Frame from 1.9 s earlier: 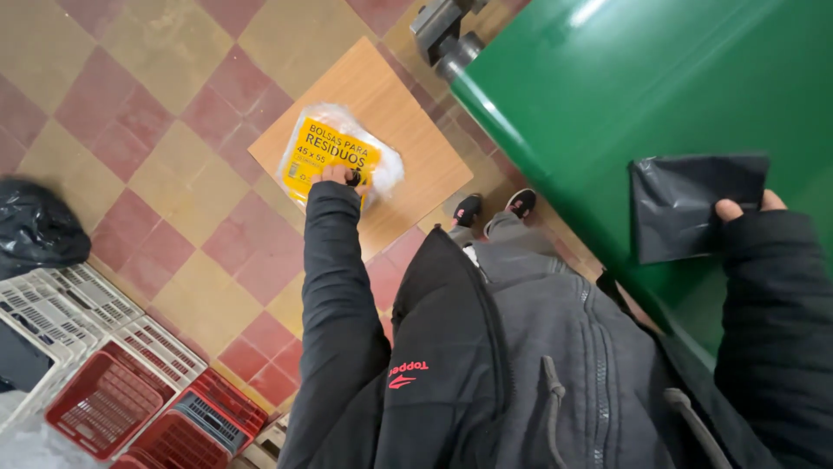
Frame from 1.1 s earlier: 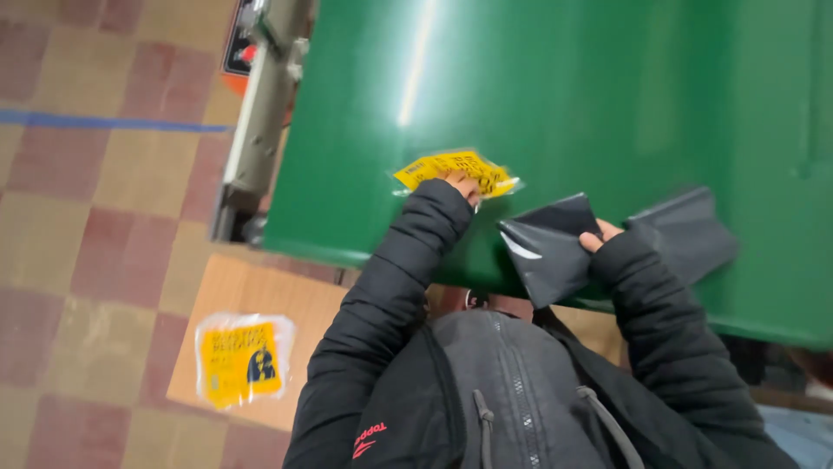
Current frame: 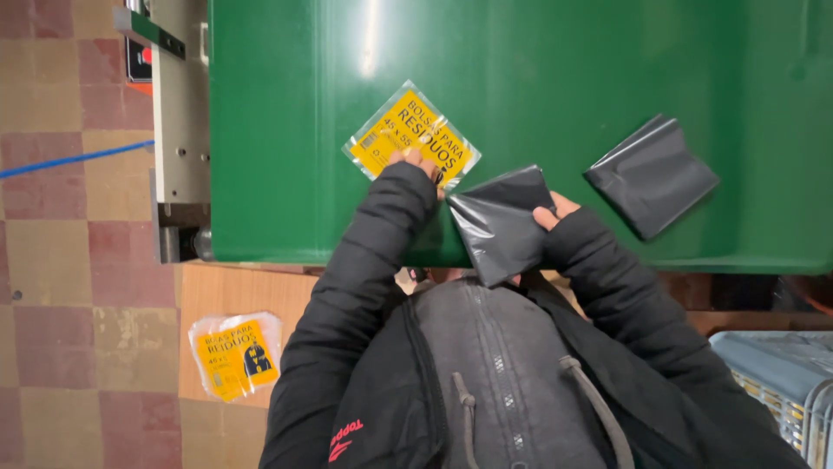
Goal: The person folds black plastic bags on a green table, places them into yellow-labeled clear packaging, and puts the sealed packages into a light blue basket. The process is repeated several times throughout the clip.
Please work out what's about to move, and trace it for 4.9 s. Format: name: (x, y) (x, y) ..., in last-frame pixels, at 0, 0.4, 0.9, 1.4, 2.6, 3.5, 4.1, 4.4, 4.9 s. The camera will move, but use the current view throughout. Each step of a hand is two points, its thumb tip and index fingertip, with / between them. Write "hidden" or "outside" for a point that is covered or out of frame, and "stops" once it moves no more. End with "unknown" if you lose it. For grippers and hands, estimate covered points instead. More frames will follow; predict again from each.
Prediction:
folded black plastic bag: (501, 224) (497, 205) (456, 219) (451, 220) (450, 221) (453, 219) hidden hidden hidden
folded black plastic bag: (652, 177) (652, 177) (652, 177) (652, 177) (652, 177) (652, 177) (639, 168) (632, 163) (622, 156)
yellow-labeled clear package: (411, 143) (413, 140) (415, 138) (407, 139) (424, 149) (420, 160) (302, 268) (354, 193) (292, 217)
yellow-labeled clear package: hidden hidden hidden hidden hidden hidden hidden (241, 307) (210, 318)
left hand: (441, 191)/(430, 179) (438, 173)/(434, 172) (449, 176)/(452, 167) (447, 178)/(448, 166) (396, 206)/(391, 210) (401, 204)/(401, 210) (336, 276)/(346, 284) (271, 301)/(266, 303) (286, 248)/(283, 241)
right hand: (533, 210)/(518, 188) (524, 200)/(519, 181) (465, 205)/(471, 188) (451, 195)/(456, 178) (482, 172)/(480, 180) (487, 176)/(490, 185) (446, 159)/(464, 166) (494, 111)/(501, 116) (626, 151)/(649, 118)

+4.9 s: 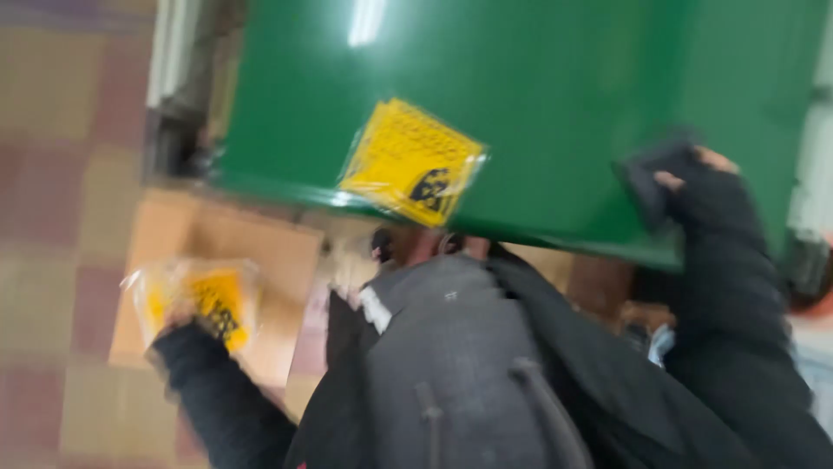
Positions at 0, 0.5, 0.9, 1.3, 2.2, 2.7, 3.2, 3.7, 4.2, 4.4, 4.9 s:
folded black plastic bag: (655, 176) (619, 191) (633, 240) (587, 239) (551, 243) (508, 248) hidden hidden hidden hidden hidden
yellow-labeled clear package: (413, 163) (413, 163) (413, 163) (413, 163) (413, 163) (413, 163) (413, 163) (413, 163) (337, 157) (338, 156) (374, 188)
yellow-labeled clear package: (198, 302) (545, 145) (534, 149) (548, 152) (551, 160) (514, 172) (520, 241) (369, 199) (336, 150) (336, 146) (381, 183)
left hand: (290, 232)/(286, 224) (508, 185)/(508, 181) (515, 193)/(509, 185) (523, 188)/(516, 180) (491, 219)/(490, 206) (445, 216)/(443, 221) (454, 270)/(444, 271) (317, 246)/(325, 256) (374, 170)/(354, 121) (377, 172)/(355, 121) (369, 177)/(334, 123)
right hand: (654, 171)/(678, 143) (608, 190)/(637, 181) (632, 227)/(622, 212) (584, 238)/(596, 220) (542, 199)/(549, 192) (532, 201)/(530, 205) (535, 273)/(537, 274) (438, 158)/(435, 163) (410, 127)/(413, 127) (406, 138)/(415, 130) (396, 188)/(404, 179)

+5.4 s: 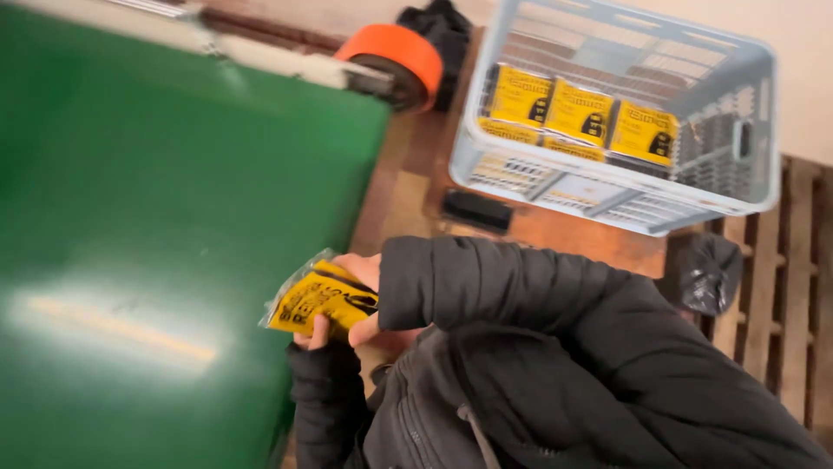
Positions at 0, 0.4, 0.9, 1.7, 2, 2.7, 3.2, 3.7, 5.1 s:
yellow-labeled clear package: (321, 301) (500, 156) (523, 107) hidden hidden hidden hidden hidden hidden
yellow-labeled clear package: (323, 296) (554, 112) (551, 73) (556, 80) (556, 80) hidden hidden hidden hidden
black plastic bag: hidden hidden hidden hidden hidden (196, 152) (322, 197) (295, 189) (300, 174)
left hand: (326, 312)/(311, 285) (418, 266)/(412, 246) (381, 299)/(379, 294) (407, 287)/(401, 286) (434, 285)/(440, 299) (416, 304)/(383, 291) (417, 292)/(395, 277) (215, 245)/(199, 237) (345, 235)/(336, 244)
right hand: (354, 338)/(324, 274) (542, 139)/(532, 119) (550, 96)/(556, 92) (669, 161)/(674, 150) (565, 155)/(558, 140) (431, 245)/(402, 209) (455, 183)/(443, 176) (265, 113)/(251, 103) (346, 225)/(314, 212)

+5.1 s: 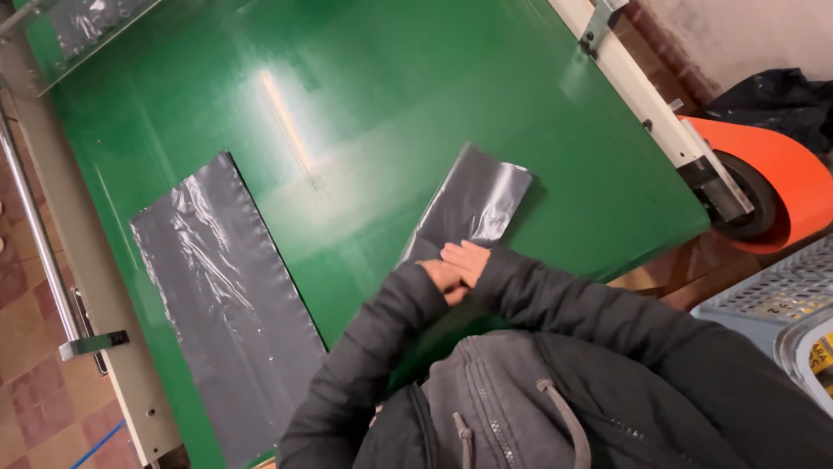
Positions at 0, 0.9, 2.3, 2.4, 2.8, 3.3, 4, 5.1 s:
black plastic bag: (462, 221) (427, 237) (333, 269) stops
black plastic bag: (229, 306) (229, 306) (292, 299) (288, 290) (286, 268) (296, 299) (348, 281) (362, 266)
left hand: (457, 285)/(444, 285) (397, 312)/(362, 289) (202, 341)/(204, 337) (184, 316)/(173, 314) (226, 284)/(210, 280) (186, 336)/(229, 301) (314, 319)/(329, 328) outside
right hand: (463, 278)/(447, 251) (473, 267)/(477, 246) (323, 229)/(330, 225) (295, 199)/(306, 198) (281, 201)/(279, 176) (323, 294)/(311, 296) (364, 335)/(349, 330) (356, 253)/(356, 239)

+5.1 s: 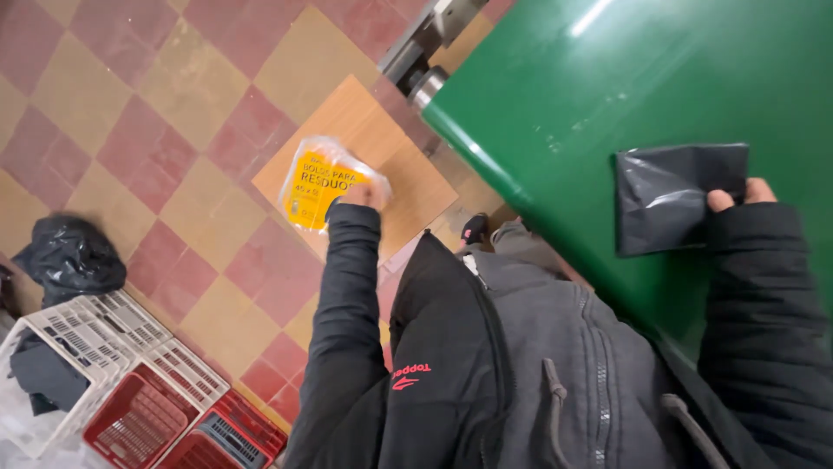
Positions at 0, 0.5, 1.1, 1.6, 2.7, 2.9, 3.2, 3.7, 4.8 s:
black plastic bag: (679, 198) (701, 194) (667, 288) (648, 258) (606, 238) (596, 244) (590, 244) (598, 240) hidden
yellow-labeled clear package: (325, 190) (342, 174) (696, 150) (715, 152) (689, 168) (679, 177) (680, 182) (686, 187) (440, 176)
left hand: (383, 190)/(375, 193) (361, 180)/(358, 178) (625, 200)/(635, 177) (651, 189)/(645, 181) (583, 194)/(574, 163) (579, 190)/(573, 180) (590, 198)/(576, 185) (587, 195)/(582, 188) (424, 205)/(417, 193)
right hand: (710, 192)/(719, 180) (724, 202)/(736, 192) (708, 300)/(695, 268) (682, 272)/(686, 258) (664, 215)/(654, 216) (650, 225)/(643, 229) (647, 232)/(639, 236) (643, 239)/(639, 246) (567, 180)/(566, 188)

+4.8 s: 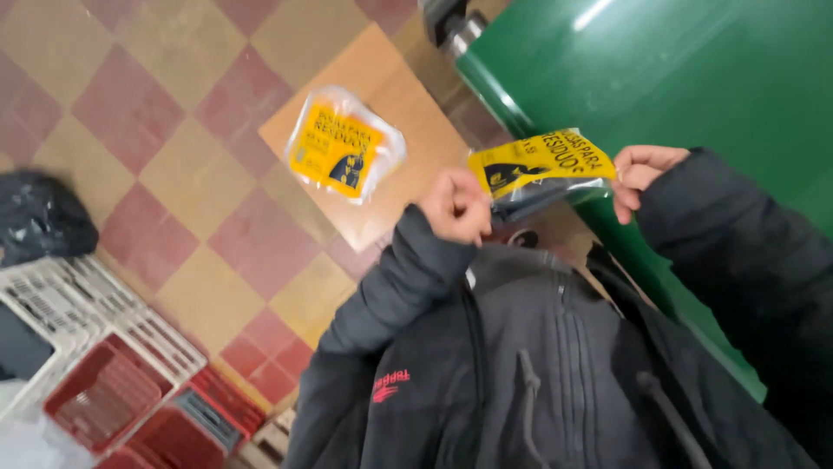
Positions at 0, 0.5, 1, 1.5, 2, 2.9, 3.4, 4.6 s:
black plastic bag: hidden hidden hidden (791, 258) (818, 286) (792, 276) (718, 264) (704, 276)
yellow-labeled clear package: (543, 172) (680, 89) (694, 106) stops
yellow-labeled clear package: (335, 147) (339, 142) (307, 125) (302, 70) (763, 176) (770, 171) (775, 172) (686, 198)
left hand: (482, 203)/(474, 191) (368, 163)/(353, 154) (380, 147)/(367, 143) (417, 148)/(410, 143) (703, 228)/(707, 212) (715, 219)/(720, 211) (730, 212)/(736, 208) (617, 224)/(603, 222)
right hand: (625, 180)/(624, 188) (765, 126)/(767, 135) unknown

